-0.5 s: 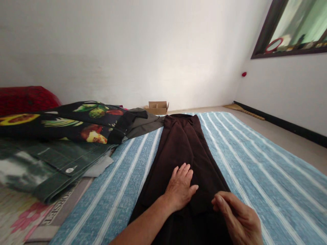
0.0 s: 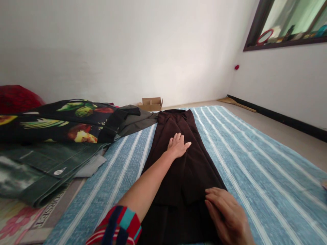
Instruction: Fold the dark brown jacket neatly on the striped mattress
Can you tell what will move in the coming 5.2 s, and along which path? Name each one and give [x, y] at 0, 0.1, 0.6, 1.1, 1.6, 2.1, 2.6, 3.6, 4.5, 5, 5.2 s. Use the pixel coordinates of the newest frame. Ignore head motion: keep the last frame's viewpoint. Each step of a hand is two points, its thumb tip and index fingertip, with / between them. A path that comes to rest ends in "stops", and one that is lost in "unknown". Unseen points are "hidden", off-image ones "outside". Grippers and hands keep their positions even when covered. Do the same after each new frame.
dark brown jacket: [180, 170] [181, 171] [184, 166] [185, 161] [185, 159] [185, 159] [185, 154] [183, 167] [180, 171] stops
left hand: [190, 143]/[183, 137] [192, 144]/[184, 137] [192, 139]/[186, 136] [191, 135]/[183, 129] [192, 133]/[183, 126] [192, 130]/[182, 123] [192, 130]/[182, 123] [195, 151]/[190, 139] [196, 161]/[189, 148] stops
right hand: [210, 204]/[205, 198] [209, 207]/[203, 202] [174, 231]/[175, 193] [174, 232]/[176, 194] outside/[177, 193] outside/[178, 194] [177, 244]/[180, 194] outside/[177, 195] outside/[171, 202] outside/[170, 203] outside/[170, 204]

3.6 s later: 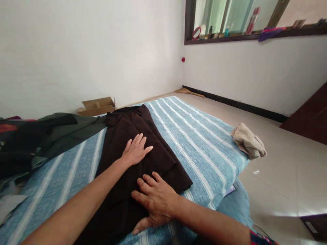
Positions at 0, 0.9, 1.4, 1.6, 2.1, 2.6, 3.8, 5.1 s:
left hand: [151, 146]/[145, 137] [153, 155]/[147, 146] stops
right hand: [132, 239]/[132, 193] outside/[128, 202] [137, 243]/[128, 204] [138, 242]/[128, 205] [137, 220]/[130, 205] [139, 213]/[130, 206] [140, 216]/[132, 206] [142, 230]/[132, 207]

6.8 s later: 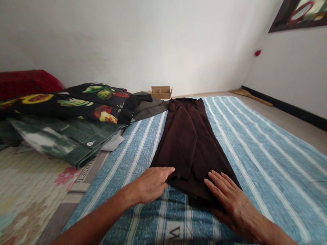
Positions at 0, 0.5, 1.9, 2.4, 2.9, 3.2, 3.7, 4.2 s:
dark brown jacket: [190, 148] [191, 148] hidden [188, 152] [189, 128] [185, 129] [186, 133] [187, 138]
right hand: [217, 204]/[206, 182] [220, 198]/[201, 183] unknown

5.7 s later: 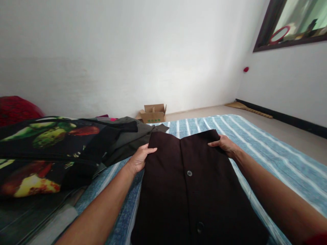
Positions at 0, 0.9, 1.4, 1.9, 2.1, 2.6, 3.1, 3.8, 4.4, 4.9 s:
dark brown jacket: [189, 185] [189, 185] [185, 182] [183, 176] [183, 176] [186, 175] [189, 176] [187, 178] [188, 183] [195, 186]
left hand: [160, 152]/[161, 146] [159, 149]/[160, 146] [162, 143]/[162, 144] [156, 140]/[155, 145] [162, 139]/[158, 141] [211, 163]/[201, 148] [220, 160]/[211, 142] [220, 162]/[208, 144] [222, 160]/[209, 143] [225, 201]/[209, 174]

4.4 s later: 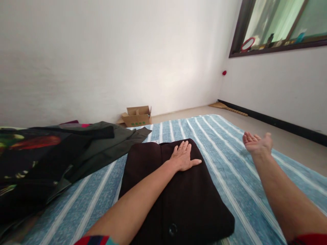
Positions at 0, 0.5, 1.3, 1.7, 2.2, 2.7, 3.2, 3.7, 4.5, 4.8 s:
dark brown jacket: [170, 189] [173, 193] [171, 197] [170, 194] stops
left hand: [202, 160]/[191, 145] [201, 205]/[189, 177] [185, 223]/[173, 191] [185, 223]/[174, 191] [185, 222]/[173, 189] [184, 220]/[172, 189] [185, 217]/[172, 189] [183, 214]/[171, 188] stops
right hand: [261, 134]/[247, 131] [191, 166]/[187, 159] [163, 150]/[162, 149] [155, 149]/[159, 148] [161, 142]/[161, 142] [179, 178]/[178, 179] [177, 177]/[181, 185] [259, 131]/[249, 136] [187, 153]/[184, 148] [193, 135]/[191, 135]

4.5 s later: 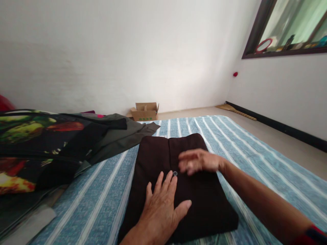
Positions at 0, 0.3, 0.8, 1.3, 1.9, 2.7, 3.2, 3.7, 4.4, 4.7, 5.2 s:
right hand: [196, 147]/[193, 143] [201, 132]/[199, 131] [184, 144]/[183, 141] [163, 142]/[161, 141] [167, 135]/[166, 137] [207, 163]/[204, 161] [242, 205]/[238, 203] outside/[224, 216] [232, 235]/[225, 227] [232, 235]/[232, 234] [230, 223]/[235, 234]

